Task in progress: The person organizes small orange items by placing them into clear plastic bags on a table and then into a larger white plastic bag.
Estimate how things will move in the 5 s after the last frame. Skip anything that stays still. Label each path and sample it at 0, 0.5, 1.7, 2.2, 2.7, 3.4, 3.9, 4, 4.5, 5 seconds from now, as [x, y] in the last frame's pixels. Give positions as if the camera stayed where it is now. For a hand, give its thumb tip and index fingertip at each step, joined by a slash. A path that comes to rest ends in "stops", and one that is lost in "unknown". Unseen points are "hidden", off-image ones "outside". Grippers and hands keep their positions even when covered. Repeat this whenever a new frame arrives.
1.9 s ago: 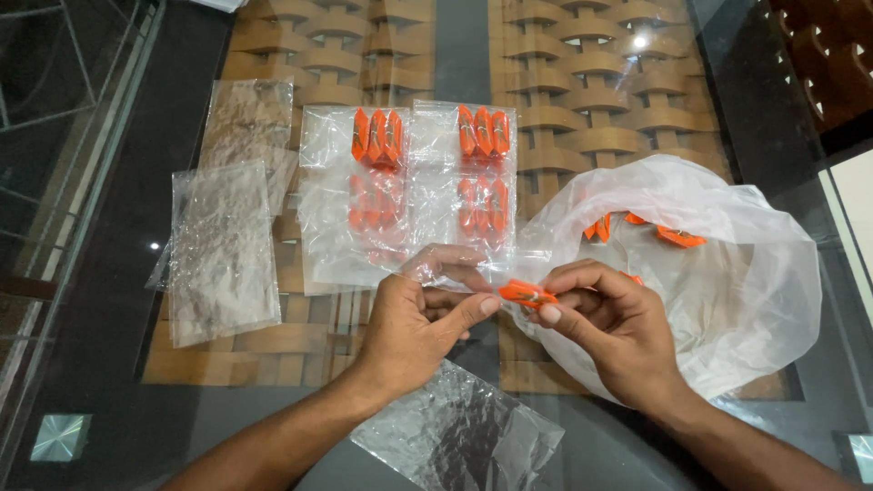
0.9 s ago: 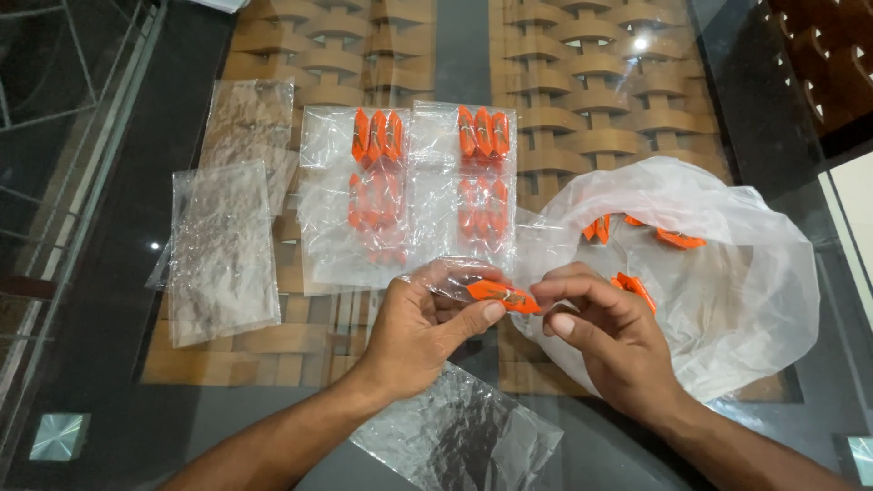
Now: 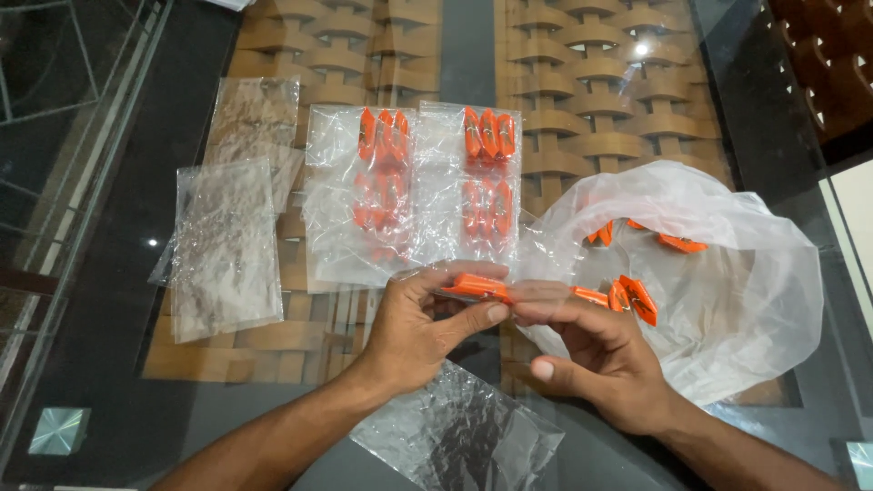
clear plastic bag: [502, 273] [475, 269] [529, 293] [496, 258] [503, 238] [514, 254] [527, 272] [533, 275] [533, 277] [531, 296]
orange clothespin: [480, 288] [498, 289] [479, 295] [515, 271] [534, 254] [516, 263] [485, 281] [478, 286] [477, 283] [461, 288]
left hand: [506, 311]/[506, 275] [481, 287]/[501, 260] [507, 315]/[511, 270] [433, 245]/[430, 225] [413, 223]/[409, 229] [465, 280]/[448, 230] [484, 298]/[470, 241] [489, 299]/[481, 248] [476, 284]/[483, 263] [492, 297]/[489, 271]
right hand: [533, 367]/[517, 312] [544, 352]/[529, 300] [546, 374]/[518, 311] [578, 319]/[555, 283] [598, 297]/[579, 267] [584, 312]/[554, 275] [565, 350]/[527, 295] [555, 356]/[516, 301] [559, 355]/[513, 295] [533, 382]/[498, 307]

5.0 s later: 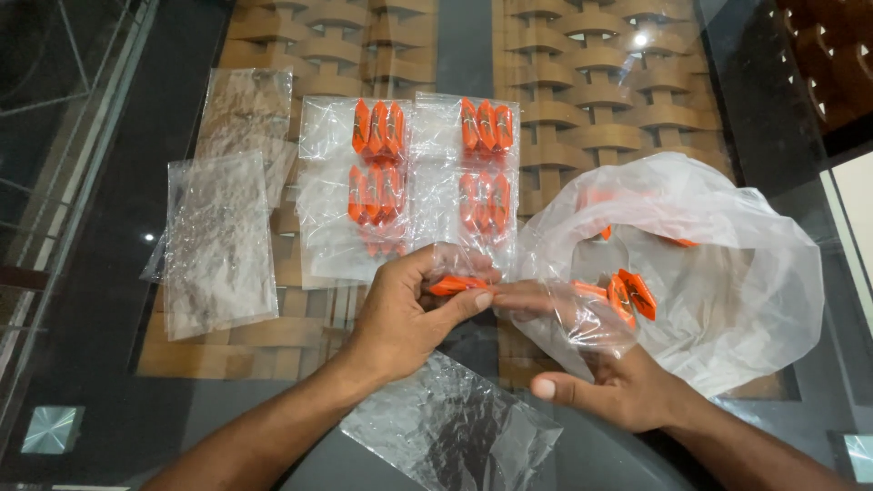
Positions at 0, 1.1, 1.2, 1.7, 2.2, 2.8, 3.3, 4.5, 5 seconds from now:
clear plastic bag: [529, 293] [529, 259] [523, 251] [504, 226] [503, 218] [513, 209] [518, 212] [513, 229] [517, 233]
orange clothespin: [458, 285] [440, 260] [429, 251] [419, 236] [411, 225] [405, 220] [412, 226] [410, 227] [419, 237]
orange clothespin: [589, 291] [589, 291] [589, 291] [589, 291] [594, 257] [645, 245] [617, 239] [574, 265] [559, 242]
left hand: [490, 294]/[487, 268] [453, 256]/[459, 252] [440, 244]/[449, 243] [434, 239]/[427, 214] [420, 232]/[401, 212] [412, 223]/[400, 207] [422, 229]/[412, 215] [416, 228]/[410, 212] [429, 239]/[422, 221]
right hand: [531, 382]/[496, 305] [571, 296]/[562, 289] [587, 289]/[587, 280] [573, 300]/[609, 306] [607, 274]/[586, 249] [649, 255]/[637, 224] [645, 253]/[642, 225] [614, 282]/[606, 269] [624, 357]/[592, 263]

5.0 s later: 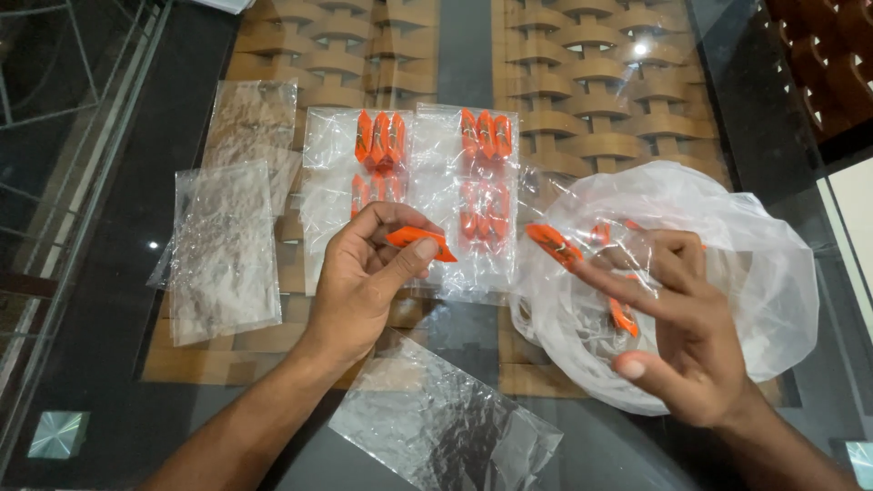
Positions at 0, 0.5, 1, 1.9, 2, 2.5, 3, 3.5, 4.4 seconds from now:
clear plastic bag: [516, 239] [520, 247] [520, 250] [520, 257] [520, 260] [515, 203] [518, 192] [521, 224] [522, 231]
orange clothespin: [420, 243] [420, 252] [431, 260] [439, 263] [443, 269] [403, 232] [410, 237] [419, 243] [418, 243]
orange clothespin: [554, 245] [552, 260] [537, 242] [542, 260] [542, 260] [663, 215] [658, 223] [638, 234] [585, 268]
left hand: [430, 244]/[424, 228] [440, 249]/[430, 231] [448, 264]/[456, 233] [457, 270]/[464, 251] [461, 276]/[469, 254] [414, 234]/[412, 209] [421, 241]/[426, 222] [432, 248]/[437, 229] [430, 247]/[432, 228]
right hand: [621, 359]/[589, 268] [604, 361]/[590, 276] [596, 380]/[561, 282] [573, 347]/[553, 296] [562, 347]/[545, 283] [658, 254]/[665, 232] [665, 248]/[678, 212] [660, 258]/[665, 227] [626, 281]/[614, 273]

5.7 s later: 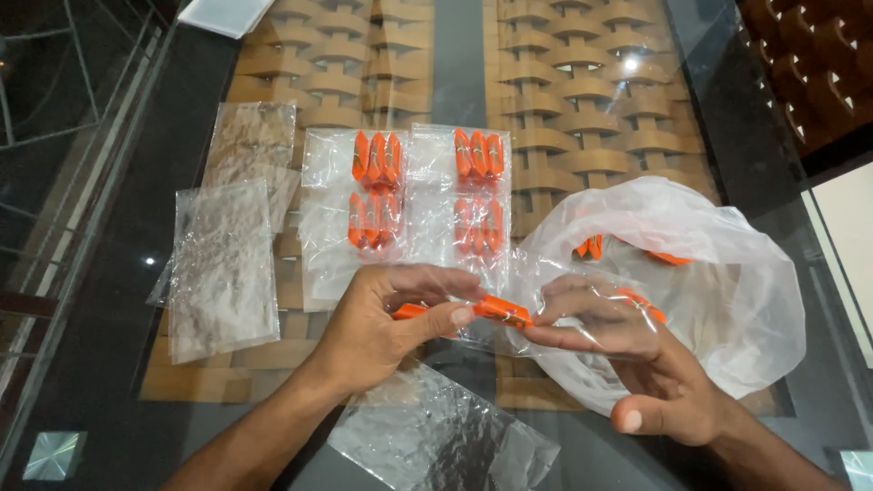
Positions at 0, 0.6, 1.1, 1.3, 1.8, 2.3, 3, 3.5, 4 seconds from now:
clear plastic bag: [521, 300] [526, 287] [527, 306] [529, 315] [521, 325] [527, 319] [499, 257] [501, 246] [502, 248]
orange clothespin: [420, 312] [421, 306] [430, 313] [435, 319] [451, 332] [458, 317] [413, 272] stops
orange clothespin: [502, 311] [516, 299] [504, 306] [502, 319] [461, 328] [464, 306] [412, 251] stops
orange clothespin: [610, 322] [610, 322] [610, 322] [610, 322] [610, 322] [610, 322] [610, 322] [610, 315] [641, 290]
left hand: [471, 313]/[479, 292] [458, 325]/[460, 275] [476, 328]/[482, 291] [482, 331]/[493, 296] [497, 350]/[497, 297] [480, 320]/[493, 299] [416, 256]/[419, 232] [422, 262]/[419, 234] [418, 256]/[422, 238]
right hand: [621, 416]/[534, 339] [655, 402]/[552, 328] [594, 419]/[535, 329] [590, 445]/[533, 346] [564, 447]/[496, 350] [574, 424]/[504, 333] [644, 297]/[618, 327] [613, 337]/[613, 312] [641, 284]/[624, 271]

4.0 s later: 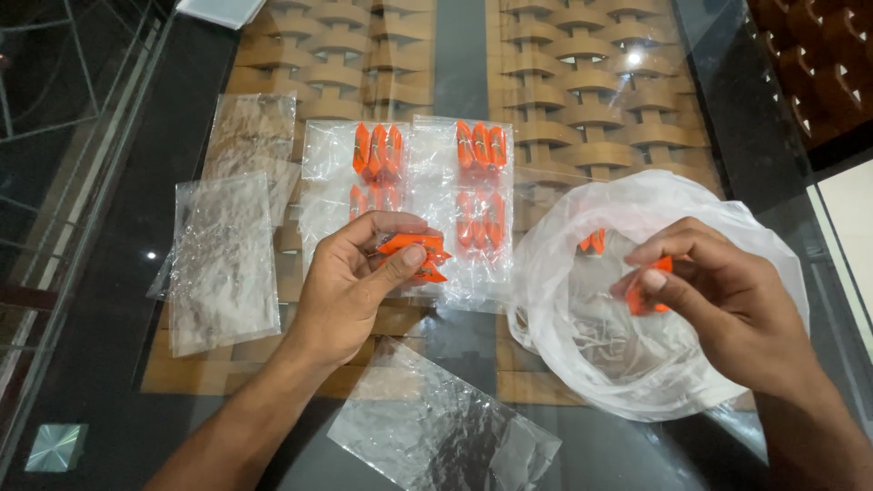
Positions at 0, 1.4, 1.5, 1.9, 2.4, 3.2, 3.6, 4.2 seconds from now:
clear plastic bag: [505, 241] [508, 241] [507, 241] [507, 248] [516, 266] [535, 305] [534, 321] [543, 317]
orange clothespin: [416, 270] [422, 269] [422, 270] [427, 275] [437, 290] [457, 326] [459, 338] [454, 333]
orange clothespin: [413, 247] [418, 247] [418, 248] [422, 253] [438, 268] [460, 311] stops
orange clothespin: [647, 284] [613, 253] [609, 252] [588, 272] [546, 278] [499, 299] [478, 308] [466, 299]
left hand: [420, 250]/[424, 231] [425, 249]/[428, 234] [426, 251]/[427, 235] [430, 254]/[435, 241] [449, 275]/[453, 251] [484, 314]/[497, 281] [496, 327]/[506, 310] [488, 322]/[491, 303]
right hand: [645, 279]/[628, 265] [634, 268]/[640, 249] [634, 265]/[636, 253] [619, 283]/[626, 275] [731, 322]/[588, 311] [596, 431]/[524, 320] [560, 438]/[507, 331] [570, 398]/[526, 321]

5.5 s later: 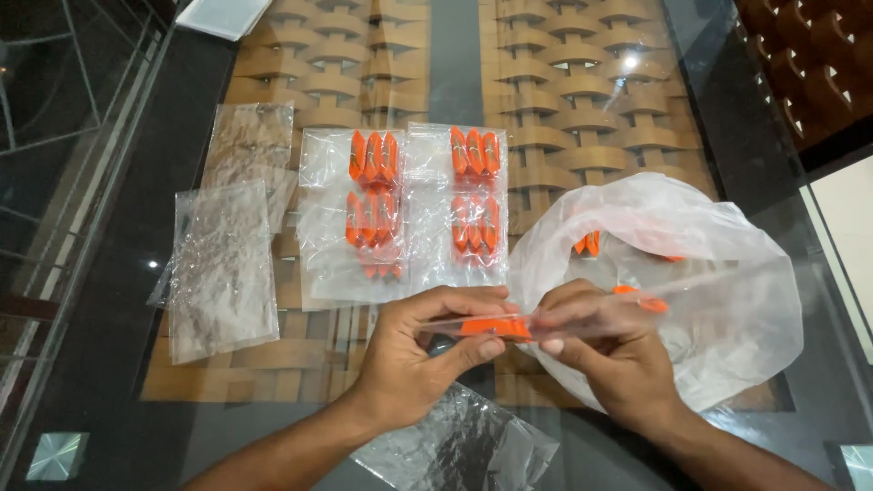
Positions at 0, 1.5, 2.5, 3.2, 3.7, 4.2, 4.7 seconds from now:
clear plastic bag: [559, 316] [516, 316] [482, 325] [444, 244] [452, 246] [458, 250] [461, 250]
orange clothespin: [495, 330] [558, 316] [535, 292] [485, 206] stops
orange clothespin: [495, 327] [539, 320] [511, 293] [468, 201] [465, 214] [465, 212] [469, 206]
orange clothespin: [495, 323] [519, 323] [488, 294] [453, 198] [447, 213] [448, 213] [451, 201]
left hand: [502, 345]/[500, 315] [489, 322]/[475, 318] [474, 311]/[476, 289] [436, 205]/[422, 178] [430, 213]/[384, 210] [462, 264]/[466, 231] [435, 233]/[468, 223]
right hand: [543, 342]/[539, 326] [578, 327]/[579, 300] [544, 337]/[532, 295] [534, 341]/[521, 324] [533, 341]/[521, 312] [529, 345]/[515, 330] [527, 347]/[517, 337]

